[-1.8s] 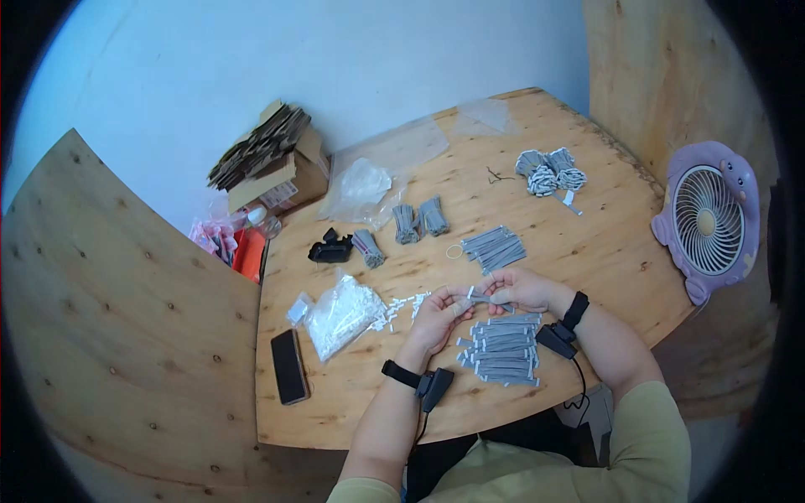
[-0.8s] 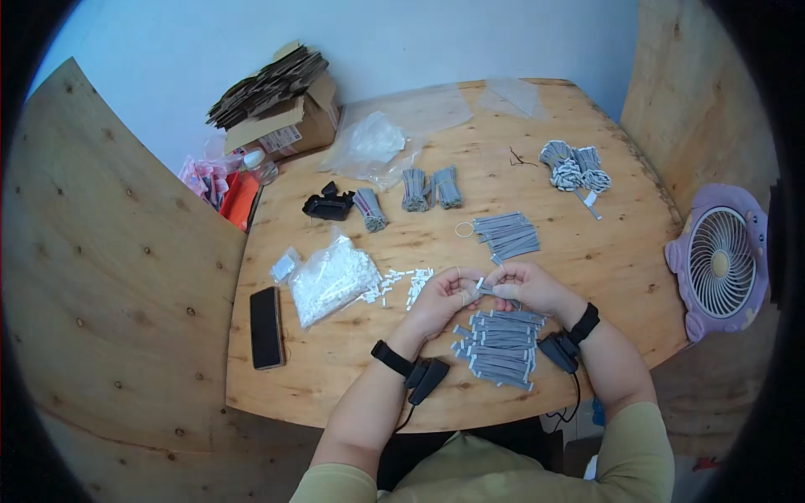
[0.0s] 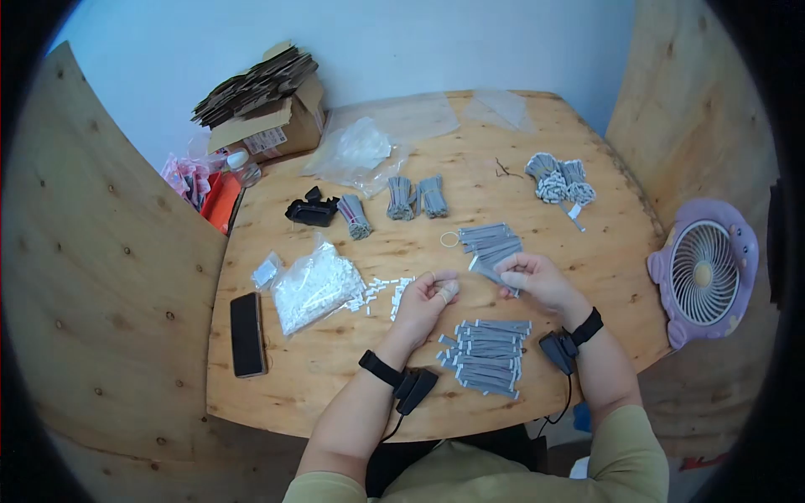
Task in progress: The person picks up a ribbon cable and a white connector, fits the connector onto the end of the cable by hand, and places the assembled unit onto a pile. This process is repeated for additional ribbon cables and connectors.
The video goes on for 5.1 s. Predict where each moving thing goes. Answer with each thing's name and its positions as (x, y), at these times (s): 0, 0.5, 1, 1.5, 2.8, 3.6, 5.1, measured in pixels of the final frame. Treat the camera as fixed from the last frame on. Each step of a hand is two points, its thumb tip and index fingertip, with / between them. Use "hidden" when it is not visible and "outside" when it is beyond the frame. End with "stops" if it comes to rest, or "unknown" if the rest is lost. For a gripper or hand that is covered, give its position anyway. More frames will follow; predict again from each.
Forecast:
grey ribbon cable with white ends: (492, 275) (475, 187) stops
grey ribbon cable with white ends: (502, 279) (489, 324) (489, 324) (489, 324) hidden hidden hidden
grey ribbon cable: hidden hidden (488, 271) (483, 297) (474, 291) (471, 290) (468, 296)
left hand: (456, 287)/(457, 278) (448, 283)/(450, 274) (402, 268)/(401, 262) (419, 304)/(417, 295) (454, 294)/(455, 288) stops
right hand: (505, 276)/(499, 273) (495, 195)/(503, 197) (489, 280)/(497, 278) (477, 289)/(471, 285) (470, 293)/(467, 291) (469, 293)/(467, 288) (471, 295)/(473, 296)

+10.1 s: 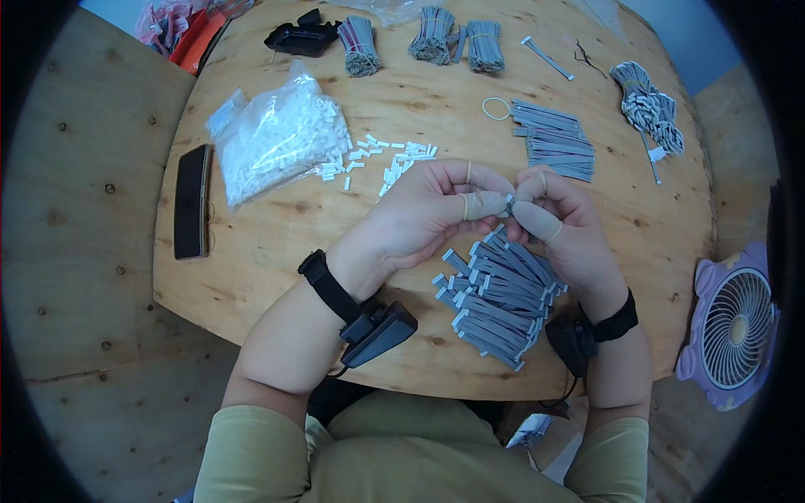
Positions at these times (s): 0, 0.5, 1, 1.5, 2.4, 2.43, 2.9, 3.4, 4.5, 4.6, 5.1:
grey ribbon cable: (514, 213) (516, 213) (516, 213) (517, 213) (517, 209) (517, 209) (518, 219) (516, 217) (530, 215) stops
small white connector: (508, 200) (509, 201) (510, 200) (511, 200) (510, 203) (510, 203) (514, 209) hidden (544, 249) (546, 250) hidden
right hand: (520, 207)/(524, 213) (522, 209)/(524, 213) (522, 209)/(526, 214) (523, 209)/(526, 213) (519, 209)/(524, 212) (519, 208)/(525, 212) (524, 209)/(525, 215) (524, 213)/(520, 202) (522, 197)/(519, 192) (519, 200)/(517, 198) (518, 205)/(515, 207)

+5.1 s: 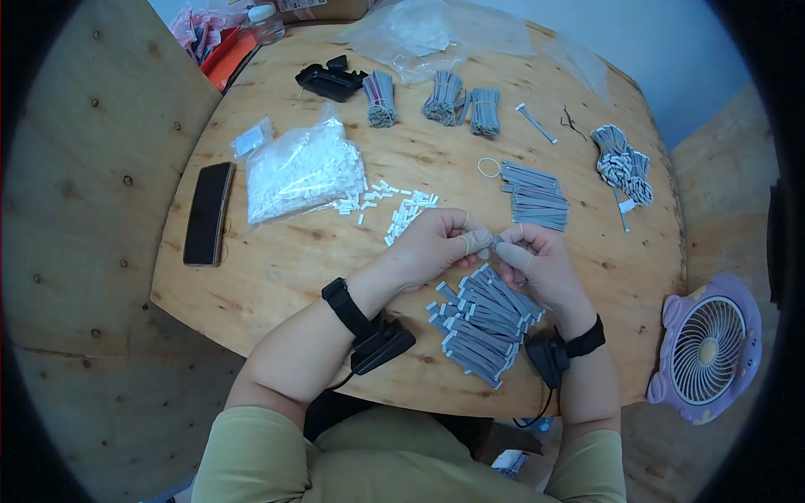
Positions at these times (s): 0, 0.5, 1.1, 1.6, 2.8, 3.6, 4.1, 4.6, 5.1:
left hand: (487, 237)/(490, 242) (487, 234)/(488, 241) (481, 225)/(481, 229) (424, 234)/(419, 226) (481, 243)/(490, 239) stops

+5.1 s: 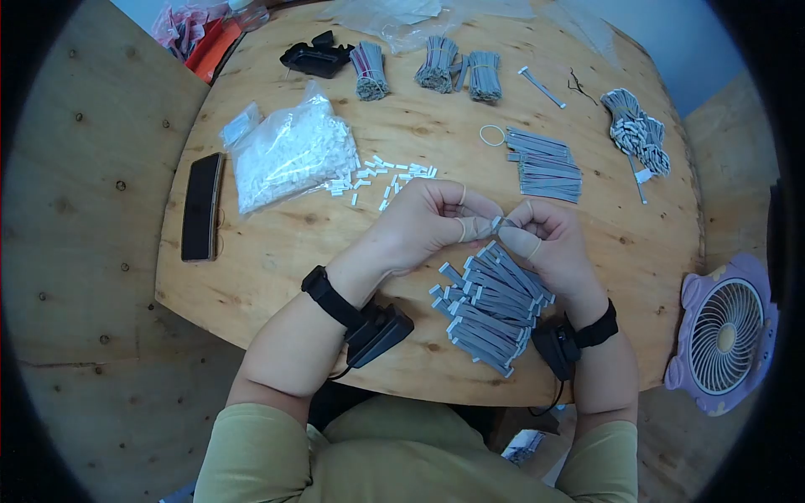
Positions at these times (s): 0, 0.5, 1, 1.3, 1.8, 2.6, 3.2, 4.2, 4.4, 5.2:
right hand: (506, 235)/(508, 233) (507, 228)/(506, 227) (506, 228)/(504, 226) (506, 227)/(504, 225) (508, 227)/(506, 226) (512, 227)/(509, 223) (514, 221)/(513, 214) (515, 220)/(518, 221) stops

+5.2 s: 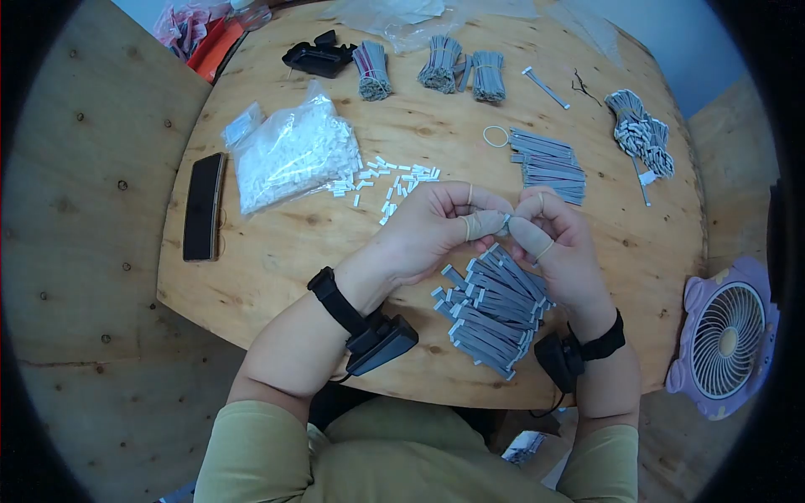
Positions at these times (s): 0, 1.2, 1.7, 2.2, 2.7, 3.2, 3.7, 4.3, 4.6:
grey ribbon cable: (513, 228) (515, 227) (512, 226) (529, 288) hidden hidden hidden hidden hidden
left hand: (498, 222)/(508, 211) (497, 224)/(505, 213) (499, 225)/(504, 217) (503, 253)/(492, 252) (440, 183)/(435, 180) (443, 232)/(447, 217) (488, 213)/(484, 211) (501, 208)/(511, 193) (501, 215)/(512, 205)
right hand: (516, 227)/(519, 231) (519, 230)/(520, 229) (514, 231)/(516, 231) (546, 246)/(549, 242) (556, 213)/(557, 197) (560, 223)/(557, 214) (569, 231)/(568, 215) (572, 226)/(569, 210) (573, 222)/(572, 213)

